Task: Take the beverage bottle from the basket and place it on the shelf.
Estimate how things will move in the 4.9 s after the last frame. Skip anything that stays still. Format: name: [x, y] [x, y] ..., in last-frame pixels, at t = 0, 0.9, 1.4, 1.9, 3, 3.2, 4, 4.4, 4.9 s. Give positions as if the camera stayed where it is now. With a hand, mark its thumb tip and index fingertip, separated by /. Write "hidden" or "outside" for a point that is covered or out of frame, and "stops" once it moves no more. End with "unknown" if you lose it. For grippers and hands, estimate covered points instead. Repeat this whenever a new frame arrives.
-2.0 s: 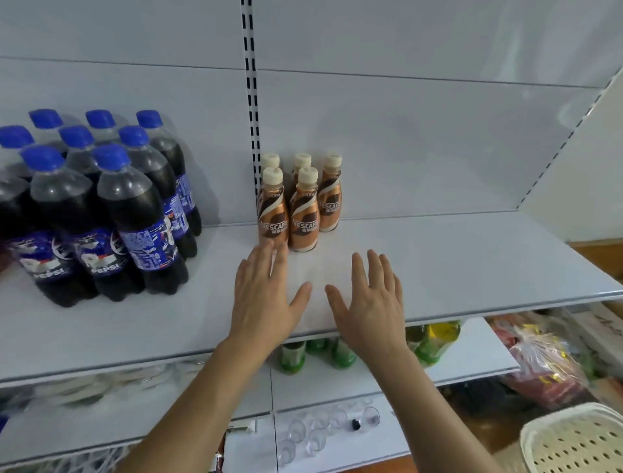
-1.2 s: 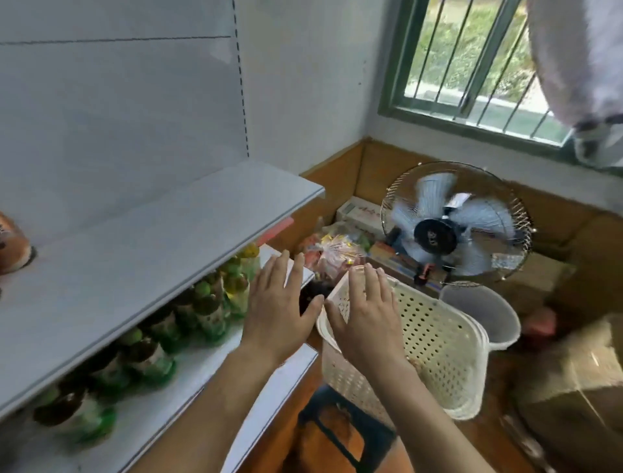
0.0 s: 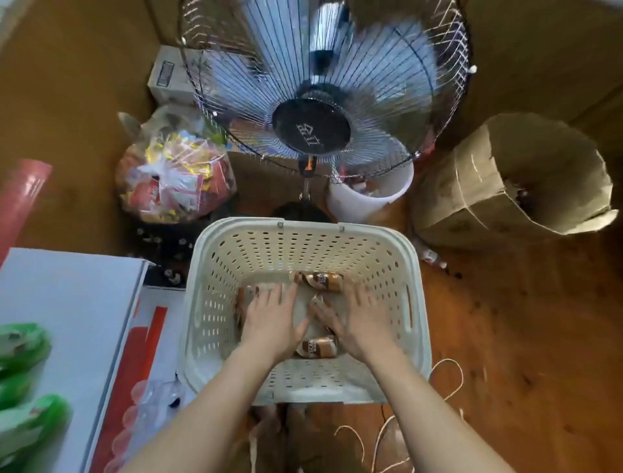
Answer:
brown Nescafe coffee bottle: [314, 348] [315, 351] [307, 354] [298, 318] [298, 303] [295, 299] [267, 306] [234, 343] outside
brown Nescafe coffee bottle: [324, 312] [327, 317] [325, 317] [324, 300] [323, 298] [323, 297] [316, 303] [298, 319] outside
left hand: [307, 320]/[290, 283] [317, 364]/[306, 350] [296, 356]/[291, 347] [296, 315]/[284, 303] [305, 279]/[301, 283] [301, 270]/[300, 274] [267, 247]/[286, 250] [210, 262]/[245, 256] outside/[14, 464]
right hand: [325, 302]/[347, 276] [321, 323]/[334, 308] [322, 314]/[332, 306] [329, 301]/[335, 295] [320, 274]/[319, 276] [324, 265]/[317, 266] [310, 271]/[315, 246] [298, 292]/[284, 265] [123, 441]/[67, 411]

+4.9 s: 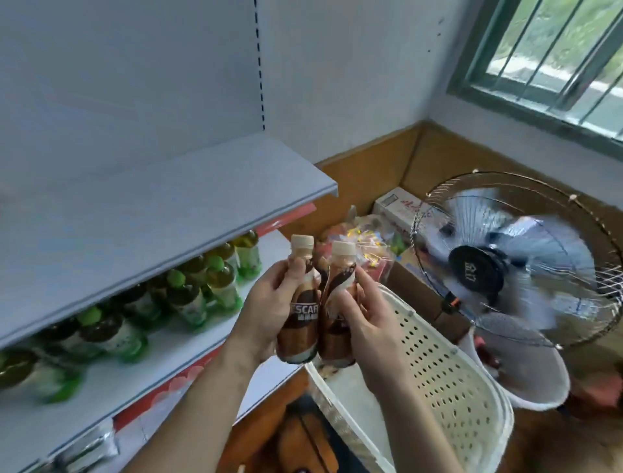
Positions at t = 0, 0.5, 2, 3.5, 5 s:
brown Nescafe coffee bottle: [300, 303] [83, 334] outside outside hidden
brown Nescafe coffee bottle: [338, 307] [140, 317] outside outside hidden
left hand: [303, 261]/[316, 270] [58, 280]/[93, 281] outside outside [312, 308]/[296, 270]
right hand: [337, 292]/[347, 264] [138, 299]/[117, 273] outside outside [330, 315]/[362, 286]

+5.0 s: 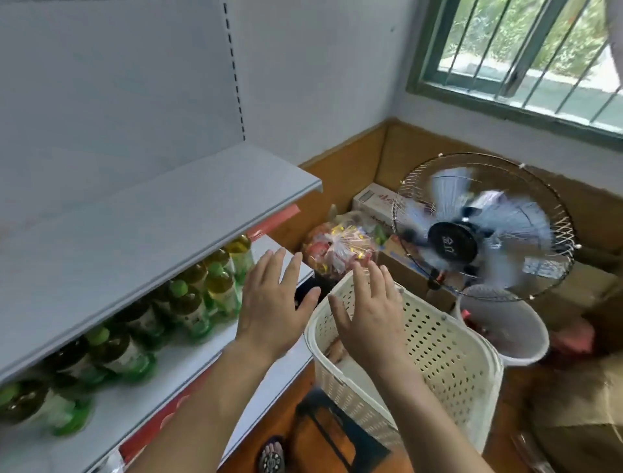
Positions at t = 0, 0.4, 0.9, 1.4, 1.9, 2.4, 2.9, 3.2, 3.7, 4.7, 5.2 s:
brown Nescafe coffee bottle: [336, 349] [336, 349] [336, 349] [336, 349] [336, 349] [354, 387] [361, 369] [360, 371] [359, 372] [388, 311] [393, 270]
brown Nescafe coffee bottle: hidden hidden [399, 364] [399, 364] [399, 364] [389, 372] [382, 377] [377, 376] [378, 369] [415, 308] [425, 270]
left hand: [317, 288]/[297, 260] [376, 304]/[367, 277] [388, 331]/[376, 309] [361, 363]/[351, 331] [362, 369]/[351, 356] [351, 390]/[343, 380] [361, 366]/[355, 355] [364, 379]/[353, 369] [365, 383]/[350, 368] [396, 295]/[396, 302] [397, 256]/[400, 256]
right hand: [334, 294]/[358, 266] [397, 318]/[422, 304] [408, 351]/[426, 344] [395, 374]/[404, 378] [392, 383]/[408, 376] [386, 391]/[400, 382] [380, 390]/[391, 384] [374, 386]/[384, 384] [367, 384]/[377, 379] [409, 316]/[422, 313] [421, 275]/[437, 265]

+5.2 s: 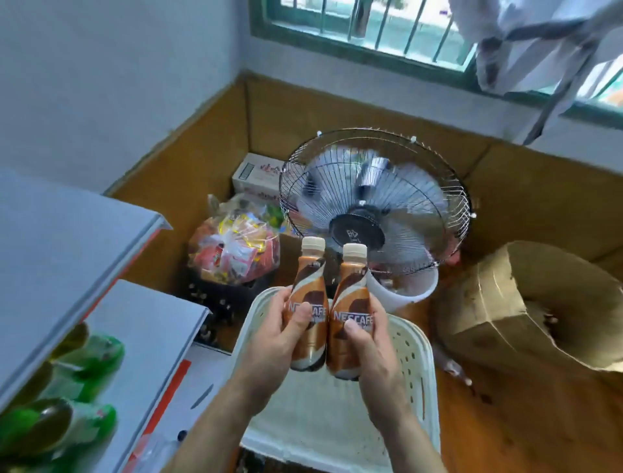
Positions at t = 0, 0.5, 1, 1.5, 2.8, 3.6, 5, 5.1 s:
brown Nescafe coffee bottle: [308, 308] [216, 385] hidden hidden hidden hidden hidden hidden
brown Nescafe coffee bottle: [349, 315] [280, 332] outside hidden hidden hidden hidden hidden
left hand: [310, 305]/[312, 293] [232, 360]/[209, 334] outside unknown
right hand: [346, 321]/[357, 289] [276, 345]/[275, 292] outside unknown

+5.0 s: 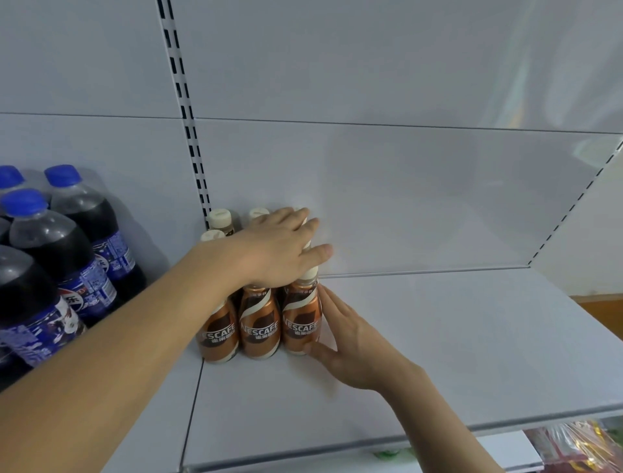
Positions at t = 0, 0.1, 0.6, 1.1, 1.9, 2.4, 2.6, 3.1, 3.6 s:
left hand: [330, 248]/[317, 217] [329, 247]/[316, 217] [330, 239]/[315, 207] [328, 239]/[313, 209] [238, 329]/[198, 245] [238, 333]/[232, 263] [243, 334]/[231, 260] [241, 321]/[225, 237] [239, 324]/[230, 241]
right hand: [303, 341]/[312, 277] [302, 343]/[312, 279] [304, 353]/[320, 263] [307, 352]/[303, 247] [250, 305]/[242, 233] [231, 302]/[232, 222] [210, 305]/[216, 229] [200, 302]/[219, 226] [200, 302]/[219, 228]

